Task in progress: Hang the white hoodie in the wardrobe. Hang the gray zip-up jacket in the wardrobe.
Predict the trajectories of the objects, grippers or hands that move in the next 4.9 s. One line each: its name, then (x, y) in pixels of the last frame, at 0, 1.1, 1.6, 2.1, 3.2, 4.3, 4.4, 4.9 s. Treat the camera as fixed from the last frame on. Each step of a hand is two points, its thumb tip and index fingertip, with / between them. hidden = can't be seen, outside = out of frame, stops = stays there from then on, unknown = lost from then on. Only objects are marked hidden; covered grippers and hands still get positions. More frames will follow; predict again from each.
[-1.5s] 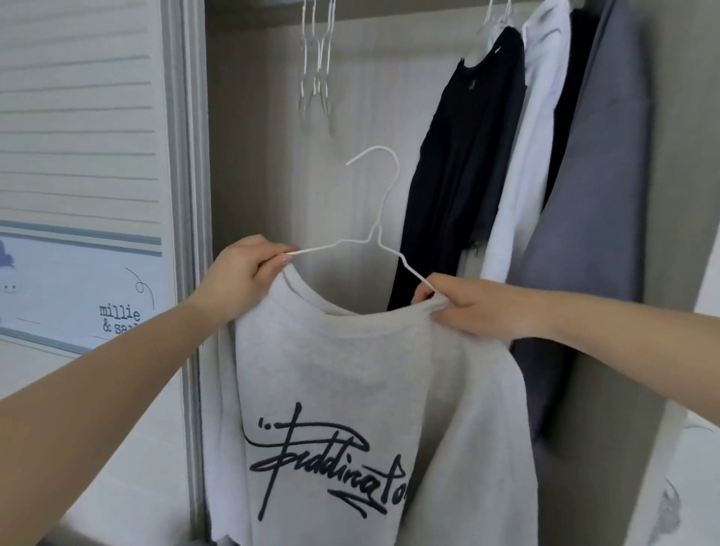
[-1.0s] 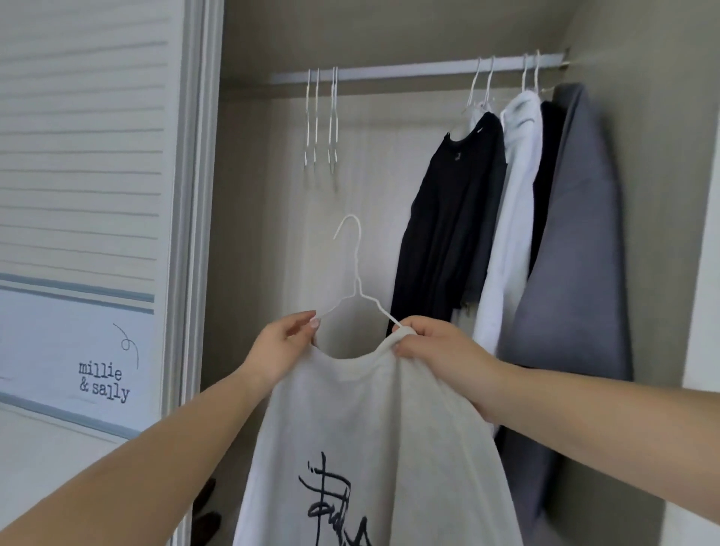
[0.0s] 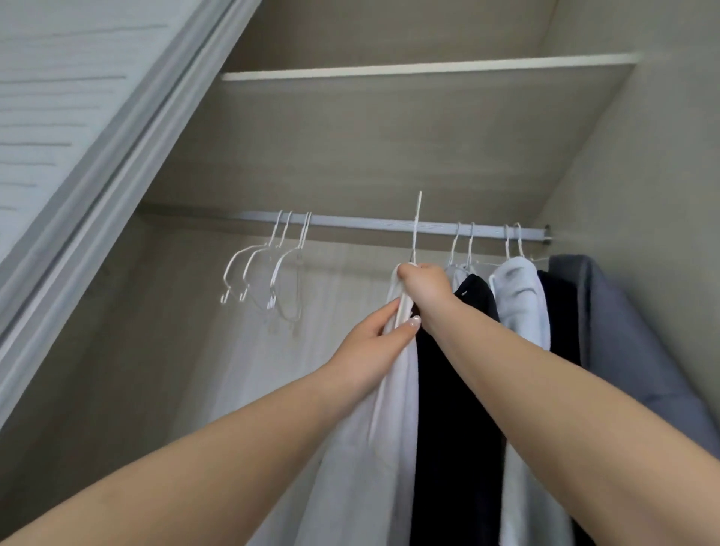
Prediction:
white sweatshirt with black lettering: (366, 445) (394, 454) outside stops
white wire hanger: (413, 261) (431, 249) (431, 269) stops
left hand: (418, 315)/(414, 294) (399, 325)/(399, 308) (165, 409)/(177, 393) unknown
right hand: (401, 274)/(403, 280) (411, 256)/(417, 244) (215, 385)/(223, 336) unknown

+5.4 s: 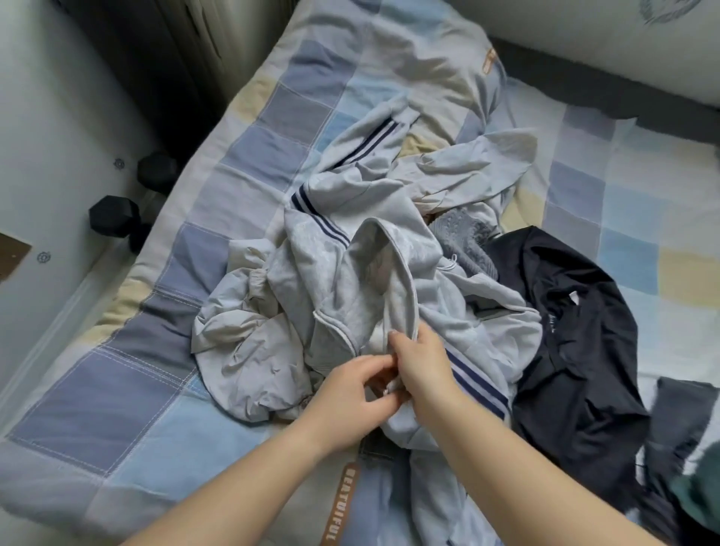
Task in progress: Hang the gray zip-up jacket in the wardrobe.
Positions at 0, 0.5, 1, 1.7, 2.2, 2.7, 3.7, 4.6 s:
gray zip-up jacket: (382, 298) (492, 380) outside hidden hidden hidden hidden hidden
left hand: (406, 395)/(411, 383) (480, 352)/(466, 350) outside unknown
right hand: (391, 333)/(384, 330) outside/(688, 486) unknown

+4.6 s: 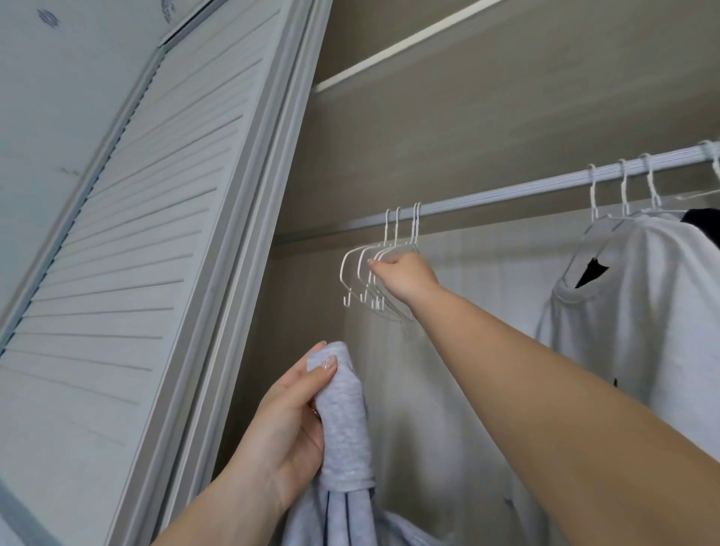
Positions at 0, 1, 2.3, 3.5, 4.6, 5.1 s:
gray zip-up jacket: (343, 473) (365, 468) hidden hidden hidden hidden
white wire hanger: (413, 245) (423, 225) outside hidden hidden hidden
left hand: (338, 365)/(344, 347) (360, 374)/(364, 350) outside unknown
right hand: (372, 260)/(393, 280) (417, 239)/(411, 249) unknown

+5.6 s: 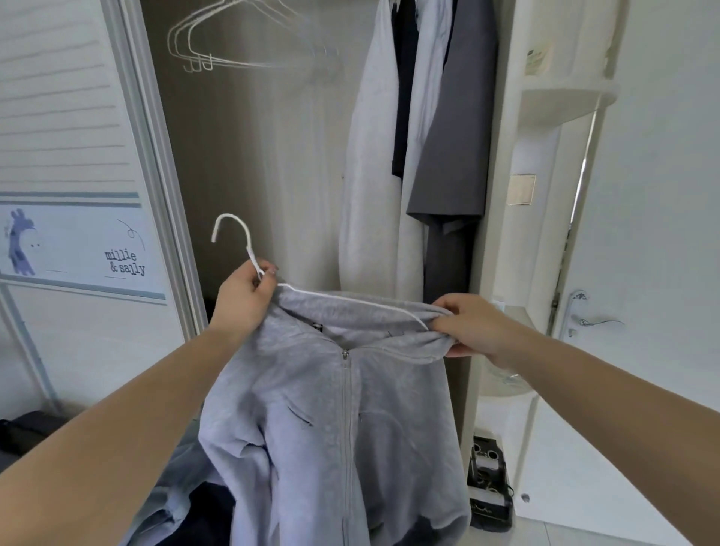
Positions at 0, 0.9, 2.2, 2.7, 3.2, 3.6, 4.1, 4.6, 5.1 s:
gray zip-up jacket: (338, 422) (406, 399) (381, 405) (370, 404) (380, 421) (390, 421) (381, 425) (377, 430) (391, 418)
white wire hanger: (273, 284) (388, 234) (377, 239) (360, 242) (373, 249) (371, 260) (369, 259) (366, 253) (394, 259)
left hand: (270, 270)/(279, 273) (320, 264)/(309, 239) (291, 266)/(301, 279) (266, 265)/(274, 270) (289, 279)/(308, 278) (280, 255)/(279, 274) (306, 282)/(307, 292) (298, 272)/(299, 273) (315, 261)/(320, 261)
right hand: (430, 323)/(421, 323) (428, 254)/(435, 269) (468, 243)/(462, 249) (447, 278)/(439, 278) (426, 281)/(421, 296) (431, 285)/(423, 292) (418, 289)/(411, 301) (408, 322)/(403, 318) (413, 267)/(418, 288)

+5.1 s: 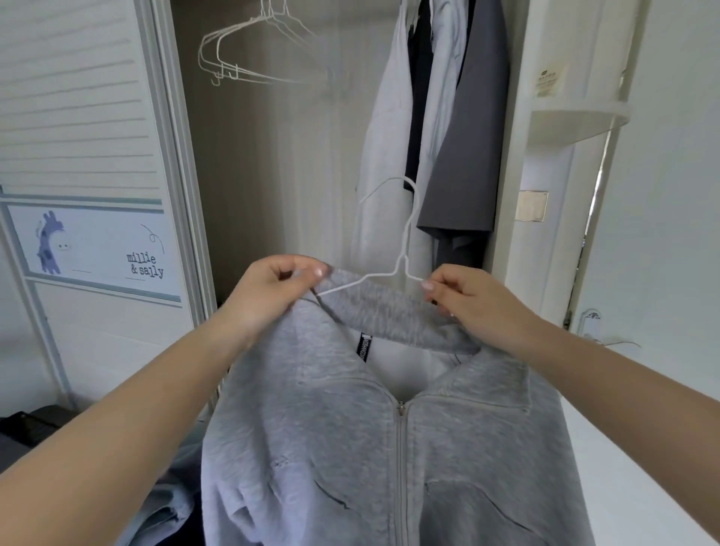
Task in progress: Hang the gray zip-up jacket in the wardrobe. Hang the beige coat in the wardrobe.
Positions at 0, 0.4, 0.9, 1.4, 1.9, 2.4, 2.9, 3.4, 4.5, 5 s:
gray zip-up jacket: (394, 428) (414, 427) (369, 337) (342, 232) (339, 146) (346, 90) (361, 94) (359, 114) (355, 304) hidden
white wire hanger: (403, 271) (417, 257) (358, 189) (328, 127) (351, 55) outside (378, 5) (371, 6) hidden hidden
left hand: (326, 270)/(331, 271) (312, 280)/(305, 307) (300, 215)/(284, 236) (301, 161)/(294, 148) (360, 121)/(344, 84) (367, 70)/(349, 29) (379, 75)/(373, 44) (381, 83)/(370, 51) (108, 442)/(83, 409) unknown
right hand: (421, 280)/(425, 300) (438, 263)/(436, 280) (383, 203)/(378, 212) (336, 134)/(331, 137) (358, 61)/(349, 70) outside/(355, 5) (382, 9)/(375, 17) (372, 6)/outside (134, 391)/(126, 362) unknown

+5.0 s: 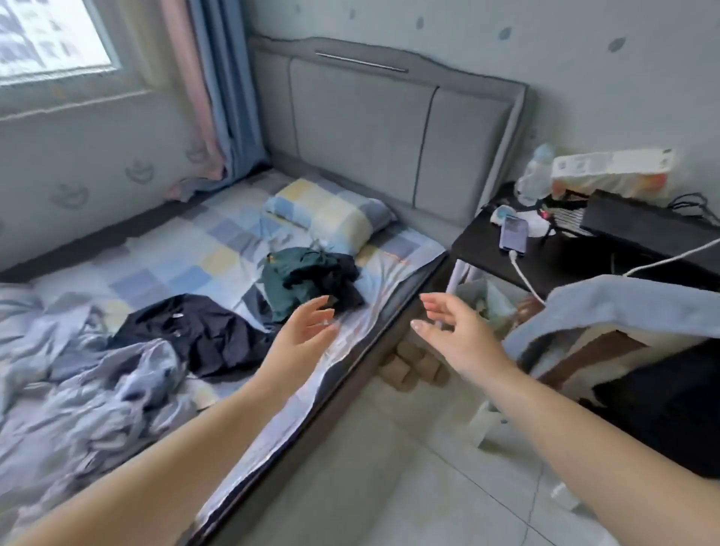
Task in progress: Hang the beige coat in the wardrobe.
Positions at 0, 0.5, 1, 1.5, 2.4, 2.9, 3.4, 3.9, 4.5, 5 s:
beige coat: (68, 422) (68, 422) (68, 422) (68, 422) outside outside outside outside (140, 314) (407, 365)
left hand: (334, 327)/(330, 300) (138, 395)/(127, 376) (116, 376)/(103, 368) (77, 430)/(60, 428) (52, 504)/(24, 488) (66, 455)/(71, 448) (111, 404)/(101, 389) (75, 305)/(76, 297) (164, 263)/(191, 271) (370, 255)/(391, 268)
right hand: (408, 322)/(415, 298) (217, 359)/(220, 341) (187, 327)/(188, 321) (129, 373)/(132, 369) (101, 434)/(101, 403) (104, 426)/(88, 427) (119, 372)/(100, 376) (110, 268)/(87, 289) (241, 246)/(213, 247) (548, 307)/(531, 292)

